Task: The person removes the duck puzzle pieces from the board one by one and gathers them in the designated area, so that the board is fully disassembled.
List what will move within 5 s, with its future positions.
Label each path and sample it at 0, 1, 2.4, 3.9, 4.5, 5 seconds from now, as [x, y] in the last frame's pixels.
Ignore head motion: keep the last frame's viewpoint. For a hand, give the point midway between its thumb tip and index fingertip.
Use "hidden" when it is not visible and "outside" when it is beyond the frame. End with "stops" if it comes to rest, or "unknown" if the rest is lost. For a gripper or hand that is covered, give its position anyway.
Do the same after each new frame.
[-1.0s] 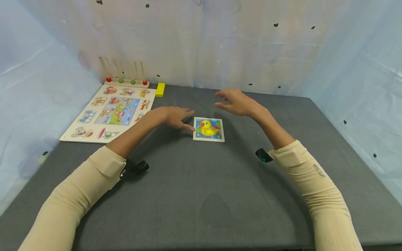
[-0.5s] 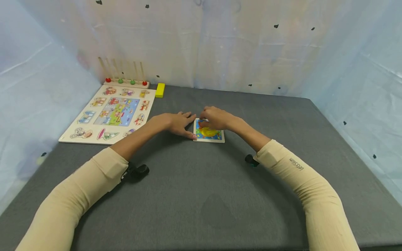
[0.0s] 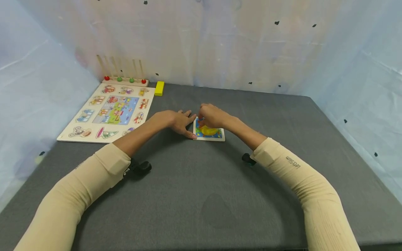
blue corner puzzle piece with orange beak: [199, 122] [199, 122] [200, 120] [233, 116] [237, 120] [237, 120]
right hand: [196, 123] [197, 122] [196, 121] [231, 113] [235, 117] [228, 114]

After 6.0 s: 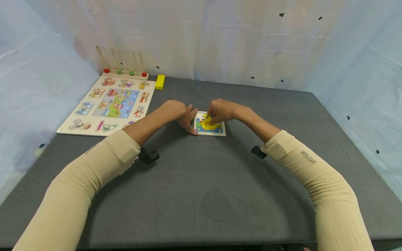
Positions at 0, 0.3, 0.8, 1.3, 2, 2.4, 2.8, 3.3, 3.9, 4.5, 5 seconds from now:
yellow duck head puzzle piece: [208, 117] [208, 117] [208, 117] [208, 117] [209, 116] [209, 116] [211, 109] [235, 110] [252, 116] stops
right hand: [208, 123] [207, 123] [206, 120] [206, 117] [206, 118] [207, 114] [209, 107] [233, 106] [248, 112] [251, 115] [252, 116]

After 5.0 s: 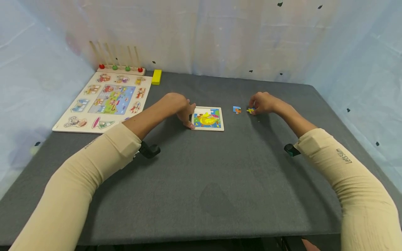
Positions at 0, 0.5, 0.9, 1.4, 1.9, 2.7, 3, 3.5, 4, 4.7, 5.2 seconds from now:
right hand: [250, 111] [246, 107] [234, 105] [215, 107] [209, 114] [211, 114] [211, 114] [211, 113] [211, 114] [212, 112] [211, 106]

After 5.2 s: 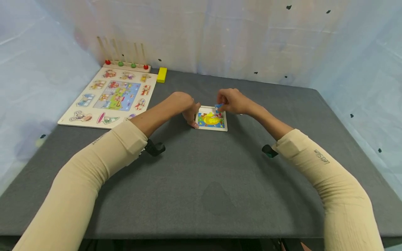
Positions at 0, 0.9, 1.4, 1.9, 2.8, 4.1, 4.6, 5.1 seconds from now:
blue and green corner puzzle piece: [218, 109] [261, 100] [272, 112] stops
right hand: [216, 107] [259, 97] [270, 109] [271, 111] [236, 101] [200, 118] [200, 115] [199, 111]

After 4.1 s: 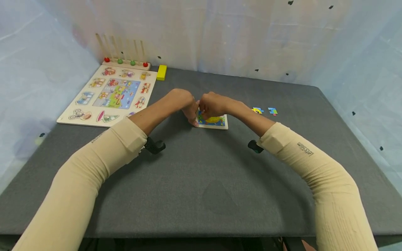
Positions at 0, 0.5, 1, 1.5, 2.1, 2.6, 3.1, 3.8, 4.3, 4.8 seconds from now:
blue and yellow edge puzzle piece: [202, 115] [202, 113] [203, 112] [211, 107] [238, 112] [241, 119] stops
right hand: [200, 117] [200, 113] [199, 109] [209, 103] [237, 109] [239, 116] [240, 120] [240, 117] [234, 110] [216, 113]

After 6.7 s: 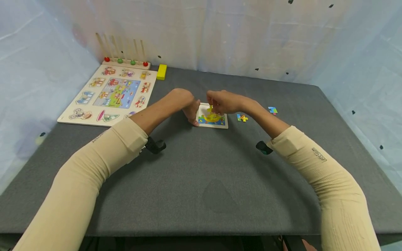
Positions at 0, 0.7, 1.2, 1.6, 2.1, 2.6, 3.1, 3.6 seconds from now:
yellow duck body puzzle piece: [212, 112] [228, 107] [249, 112] [260, 117] stops
right hand: [208, 109] [225, 102] [245, 106] [256, 112] [259, 116] [259, 119] [258, 116] [238, 114]

